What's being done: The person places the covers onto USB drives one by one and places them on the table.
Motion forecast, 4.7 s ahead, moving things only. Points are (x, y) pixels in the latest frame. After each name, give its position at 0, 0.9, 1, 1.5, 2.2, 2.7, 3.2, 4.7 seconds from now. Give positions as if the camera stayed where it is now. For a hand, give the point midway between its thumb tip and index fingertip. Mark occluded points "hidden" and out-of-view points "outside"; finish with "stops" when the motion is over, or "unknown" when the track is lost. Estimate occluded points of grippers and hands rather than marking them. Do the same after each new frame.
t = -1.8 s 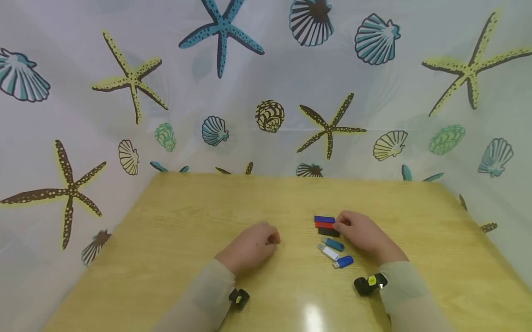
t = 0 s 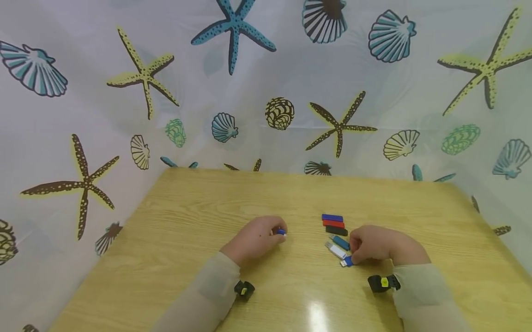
blue USB cap: (282, 231) (283, 235) (283, 234) (285, 233) (288, 231) (292, 236) (296, 237) (305, 253)
blue USB drive: (349, 261) (346, 248) (343, 245) (327, 236) (312, 233) (306, 237) (307, 238) (308, 245)
left hand: (287, 232) (289, 233) (289, 233) (291, 232) (291, 230) (296, 233) (296, 230) (301, 249)
right hand: (352, 253) (350, 247) (347, 245) (331, 234) (314, 230) (310, 234) (309, 235) (305, 234)

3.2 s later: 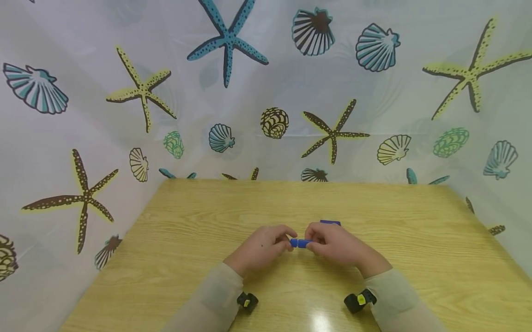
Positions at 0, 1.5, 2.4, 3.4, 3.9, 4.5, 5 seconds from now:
blue USB cap: (294, 243) (303, 258) (310, 236) (324, 224) stops
blue USB drive: (304, 243) (306, 250) (316, 235) (333, 226) stops
left hand: (293, 236) (299, 255) (291, 236) (282, 233) (281, 234) (281, 239) (280, 246)
right hand: (307, 241) (303, 240) (316, 231) (332, 220) stops

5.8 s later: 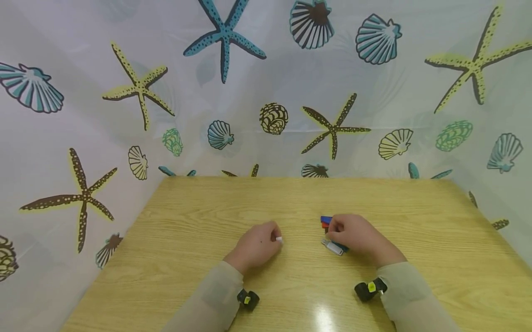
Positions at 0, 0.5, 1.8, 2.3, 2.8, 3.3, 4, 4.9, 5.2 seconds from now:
white USB cap: (279, 239) (280, 237) (283, 238) (284, 237) (290, 239) (293, 240) (293, 238) (294, 238) (298, 238)
white USB drive: (334, 248) (333, 248) (313, 243) (308, 238) (305, 240) (305, 239) (304, 237) (303, 238) (307, 235)
left hand: (281, 237) (283, 235) (286, 236) (286, 233) (290, 235) (293, 236) stops
right hand: (328, 231) (329, 239) (313, 240) (309, 234) (308, 235) (307, 234) (307, 232) (305, 235) (308, 230)

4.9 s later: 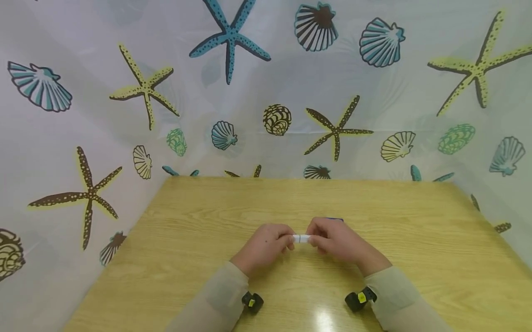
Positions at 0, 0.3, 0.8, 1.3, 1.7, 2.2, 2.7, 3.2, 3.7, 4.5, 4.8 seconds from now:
white USB cap: (296, 238) (300, 238) (321, 223) (330, 226) stops
white USB drive: (305, 239) (309, 235) (328, 223) (336, 226) stops
left hand: (295, 238) (296, 237) (291, 233) (291, 233) (289, 231) (281, 224) (274, 227) (274, 238) (280, 231) stops
right hand: (308, 235) (311, 230) (330, 218) (339, 221) (339, 222) (336, 220) (332, 220) (331, 220) (333, 222) (337, 240) (333, 243)

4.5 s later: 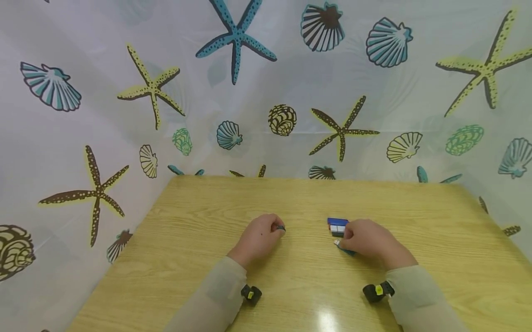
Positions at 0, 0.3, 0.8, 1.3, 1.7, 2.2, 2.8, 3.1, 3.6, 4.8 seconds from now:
teal USB cap: (281, 228) (283, 229) (282, 228) (286, 228) (290, 230) (293, 231) (295, 233) (298, 236) (298, 233) (331, 215)
teal USB drive: (346, 248) (342, 251) (335, 246) (324, 236) (312, 234) (310, 234) (308, 236) (307, 238) (307, 235) (340, 216)
left hand: (285, 228) (286, 228) (287, 226) (291, 227) (295, 229) (296, 231) (299, 233) (301, 234) (298, 232) (296, 230)
right hand: (342, 241) (338, 244) (331, 238) (323, 233) (315, 233) (313, 232) (311, 234) (310, 235) (311, 232) (342, 209)

